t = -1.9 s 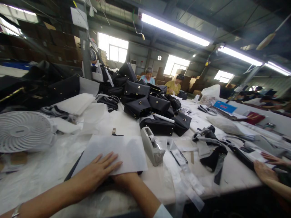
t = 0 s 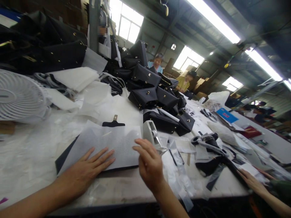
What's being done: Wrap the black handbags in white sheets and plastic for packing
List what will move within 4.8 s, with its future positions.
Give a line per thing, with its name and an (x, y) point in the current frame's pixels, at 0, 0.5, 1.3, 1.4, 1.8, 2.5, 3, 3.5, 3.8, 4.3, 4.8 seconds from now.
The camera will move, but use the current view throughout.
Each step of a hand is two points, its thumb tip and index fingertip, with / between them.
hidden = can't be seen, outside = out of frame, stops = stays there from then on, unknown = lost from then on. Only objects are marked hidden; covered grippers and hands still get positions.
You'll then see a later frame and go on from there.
white foam sheet: (104, 147) (105, 150) (105, 143) (106, 141) (120, 132) (120, 136) (121, 137) (104, 146) (104, 147) (103, 149) (105, 147)
left hand: (92, 168)/(115, 161) (93, 169)/(110, 160) (100, 166)/(110, 162) (97, 167)/(107, 166) (110, 154)/(112, 145) (114, 150)/(117, 152) (115, 151)/(115, 149) (95, 165)/(107, 158) (93, 186)/(109, 181) (102, 169)/(110, 151) (105, 170)/(115, 151)
right hand: (143, 153)/(132, 146) (115, 162)/(114, 148) (119, 159)/(113, 149) (122, 152)/(115, 144) (132, 141)/(123, 146) (131, 143)/(122, 146) (130, 143)/(121, 146) (115, 166)/(111, 149) (112, 173)/(107, 155) (113, 171)/(109, 152) (116, 168)/(117, 147)

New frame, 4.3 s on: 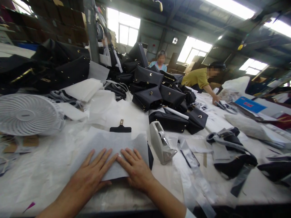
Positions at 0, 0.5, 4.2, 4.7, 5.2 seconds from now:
right hand: (123, 176)/(117, 157) (125, 173)/(124, 151) unknown

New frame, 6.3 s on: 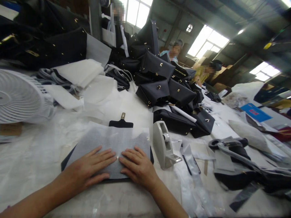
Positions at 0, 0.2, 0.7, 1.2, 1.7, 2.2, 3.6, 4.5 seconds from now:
right hand: (121, 171)/(120, 160) (121, 171)/(119, 160) (121, 171)/(119, 160) (121, 170)/(119, 159) (121, 169)/(118, 160) (122, 168)/(118, 158) (121, 172)/(117, 156) (118, 176)/(117, 156)

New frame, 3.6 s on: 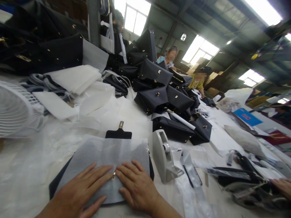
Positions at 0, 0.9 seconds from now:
left hand: (104, 193)/(114, 172) (103, 199)/(113, 178)
right hand: (118, 192)/(114, 172) (115, 199)/(115, 173)

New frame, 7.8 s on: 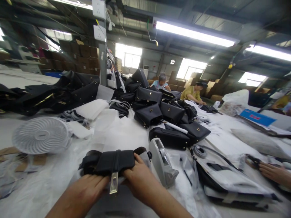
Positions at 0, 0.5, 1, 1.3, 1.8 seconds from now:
white foam sheet: (113, 194) (117, 196) (114, 194) (114, 192) (111, 188)
left hand: (102, 184)/(113, 179) (95, 179)/(109, 180) unknown
right hand: (121, 182)/(120, 175) (135, 175)/(136, 175) (124, 178)/(126, 177) (124, 178)/(126, 176) (124, 168)/(124, 165)

